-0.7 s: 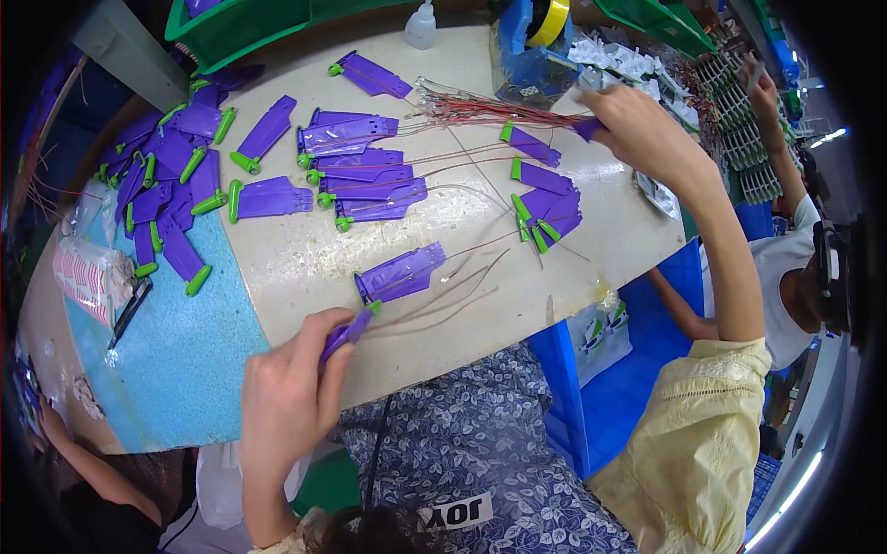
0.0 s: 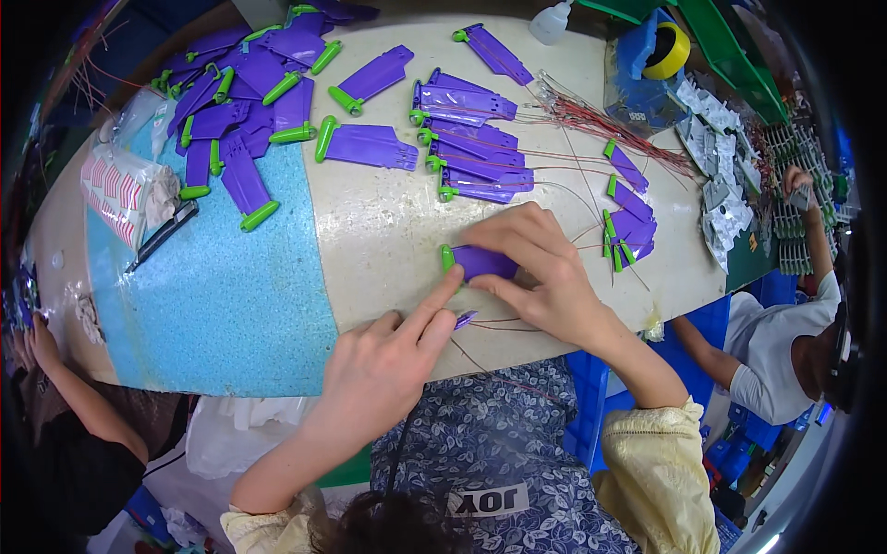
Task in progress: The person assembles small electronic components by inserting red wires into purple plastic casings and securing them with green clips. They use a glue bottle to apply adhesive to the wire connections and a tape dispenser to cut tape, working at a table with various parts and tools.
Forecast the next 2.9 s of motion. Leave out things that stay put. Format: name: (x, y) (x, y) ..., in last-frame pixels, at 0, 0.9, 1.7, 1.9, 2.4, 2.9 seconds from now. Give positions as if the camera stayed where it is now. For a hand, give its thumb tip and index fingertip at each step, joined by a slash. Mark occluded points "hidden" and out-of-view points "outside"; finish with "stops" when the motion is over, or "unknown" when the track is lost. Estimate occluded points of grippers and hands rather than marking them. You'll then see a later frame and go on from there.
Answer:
purple casing with red wires: (460, 321) (477, 244) (451, 218) (454, 285) (469, 272) (468, 329)
purple cover with green tip: (481, 262) (498, 253) (480, 194) (493, 236) (493, 236) hidden
purple cover with green tip: (629, 199) (629, 199) (629, 199) (629, 199) (643, 187) (514, 241)
left hand: (426, 343)/(430, 330) (483, 269)/(479, 236) (451, 234)/(434, 220) (462, 290)/(450, 270) (464, 290)/(466, 264) (445, 350)/(444, 328)
right hand: (480, 279)/(477, 243) (530, 242)/(537, 214) (532, 222)/(539, 196) (629, 189)/(635, 173) (644, 204)/(649, 191) (540, 270)/(533, 255)

